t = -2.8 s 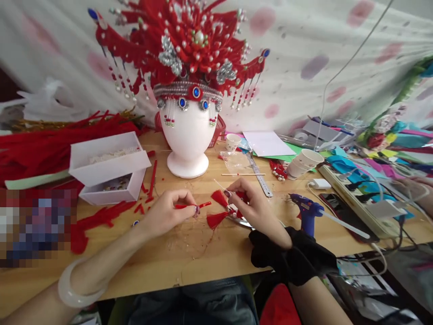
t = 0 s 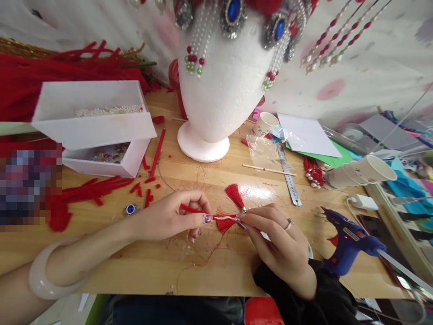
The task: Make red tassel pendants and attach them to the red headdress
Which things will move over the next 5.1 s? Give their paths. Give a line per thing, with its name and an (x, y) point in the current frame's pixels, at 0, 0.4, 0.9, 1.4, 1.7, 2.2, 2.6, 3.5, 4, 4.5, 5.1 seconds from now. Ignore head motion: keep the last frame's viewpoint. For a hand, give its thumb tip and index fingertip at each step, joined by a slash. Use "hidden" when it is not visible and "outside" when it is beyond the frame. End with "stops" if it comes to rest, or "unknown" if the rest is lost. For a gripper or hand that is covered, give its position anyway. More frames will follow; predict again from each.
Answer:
left hand: (210, 218)/(207, 218) (214, 217)/(216, 223) (214, 219)/(213, 228) (212, 221)/(212, 229) (213, 222)/(215, 227) (212, 222)/(214, 230) (213, 222)/(214, 230) (214, 223)/(218, 229) (214, 222)/(214, 232) (215, 220)/(214, 232) (211, 217)/(206, 227)

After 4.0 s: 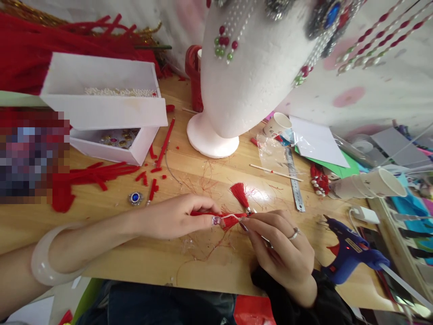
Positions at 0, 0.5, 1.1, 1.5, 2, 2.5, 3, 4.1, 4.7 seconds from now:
red beaded tassel pendant: (233, 217) (233, 217) (232, 216) (234, 216) (235, 217) (236, 216) (233, 217) (239, 219) (245, 220)
left hand: (222, 219)/(219, 229) (222, 217)/(219, 229) (218, 214)/(212, 223) (214, 214)/(209, 225) (217, 216)/(213, 226) (218, 212)/(213, 224) (215, 216)/(204, 225) (216, 216)/(207, 226) (216, 215)/(206, 222)
right hand: (251, 225)/(241, 222) (252, 226)/(242, 224) (250, 224)/(243, 218) (250, 222)/(243, 214) (250, 221)/(244, 213) (249, 220)/(244, 210) (249, 222)/(244, 213) (241, 226)/(242, 208) (359, 273)/(306, 247)

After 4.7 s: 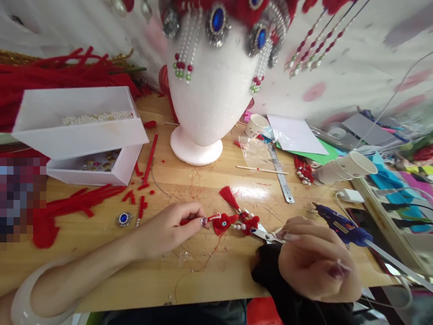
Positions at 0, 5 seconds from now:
red beaded tassel pendant: (233, 221) (235, 209)
left hand: (205, 221)/(196, 231) (214, 173)/(211, 179)

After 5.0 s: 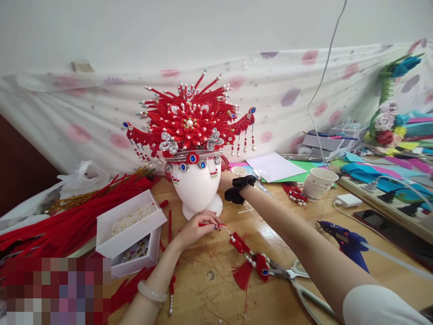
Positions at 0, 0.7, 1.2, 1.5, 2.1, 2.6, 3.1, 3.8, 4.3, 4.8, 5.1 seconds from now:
red beaded tassel pendant: (245, 255) (242, 258) (241, 258) (243, 260) (239, 262) (237, 276) (238, 268) (234, 262) (229, 262) stops
long wooden skewer: (247, 210) (247, 210) (247, 210) (244, 204) (239, 192) (247, 236) outside (280, 287) (273, 289) (282, 268) (281, 275)
left hand: (218, 228)/(218, 233) (218, 228)/(219, 235) (218, 230)/(219, 236) (219, 233)/(220, 238) (211, 241)/(204, 247) (205, 277)/(200, 289) (206, 267)/(206, 280) (207, 270)/(205, 285) (207, 271)/(204, 285) (206, 275)/(207, 290) (206, 275)/(208, 290)

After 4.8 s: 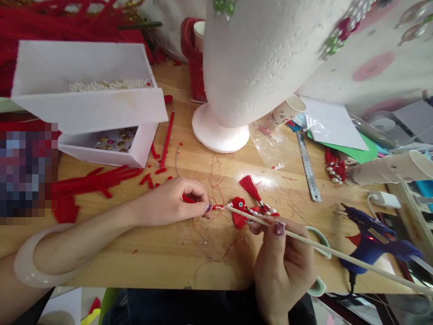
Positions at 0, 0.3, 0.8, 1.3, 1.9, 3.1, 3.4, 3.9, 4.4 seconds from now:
long wooden skewer: (318, 246) (313, 252) (304, 256) (298, 250) (276, 262) (275, 264) (266, 269) (250, 272) (266, 271)
left hand: (209, 207)/(204, 220) (209, 208)/(206, 221) (209, 207)/(205, 221) (210, 206)/(209, 218) (211, 202)/(209, 214) (215, 200)/(215, 205) (214, 199)/(215, 205) (214, 200)/(214, 208) (215, 201)/(213, 209)
right hand: (271, 224)/(267, 220) (262, 229)/(257, 222) (259, 231)/(251, 227) (252, 224)/(250, 227) (244, 239)/(244, 231) (242, 233)/(244, 228) (236, 234)/(239, 230) (228, 238)/(233, 235) (241, 231)/(236, 245)

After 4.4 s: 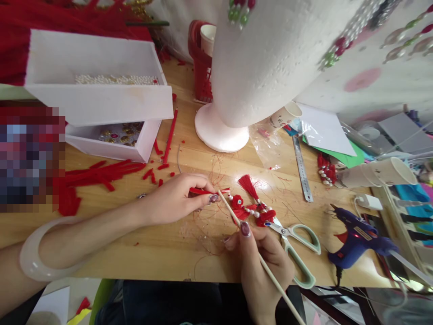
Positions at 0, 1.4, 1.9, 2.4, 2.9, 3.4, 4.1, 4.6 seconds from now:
red beaded tassel pendant: (246, 209) (247, 209) (247, 213) (247, 215) (248, 216) (248, 216) (244, 218) (231, 217)
long wooden skewer: (262, 262) (258, 262) (269, 271) (265, 278) (277, 275) (277, 284) (291, 257) (274, 252)
left hand: (216, 197)/(214, 205) (218, 199)/(213, 206) (205, 209)/(193, 214) (205, 215)/(197, 222) (208, 217)/(206, 226) (211, 219)/(208, 227) (211, 217)/(215, 226) (211, 219)/(218, 227)
right hand: (240, 225)/(235, 239) (244, 243)/(236, 234) (249, 254)/(246, 242) (243, 259)/(245, 249) (244, 245)/(241, 239) (251, 250)/(242, 254) (253, 228)/(251, 218) (237, 219)/(242, 222)

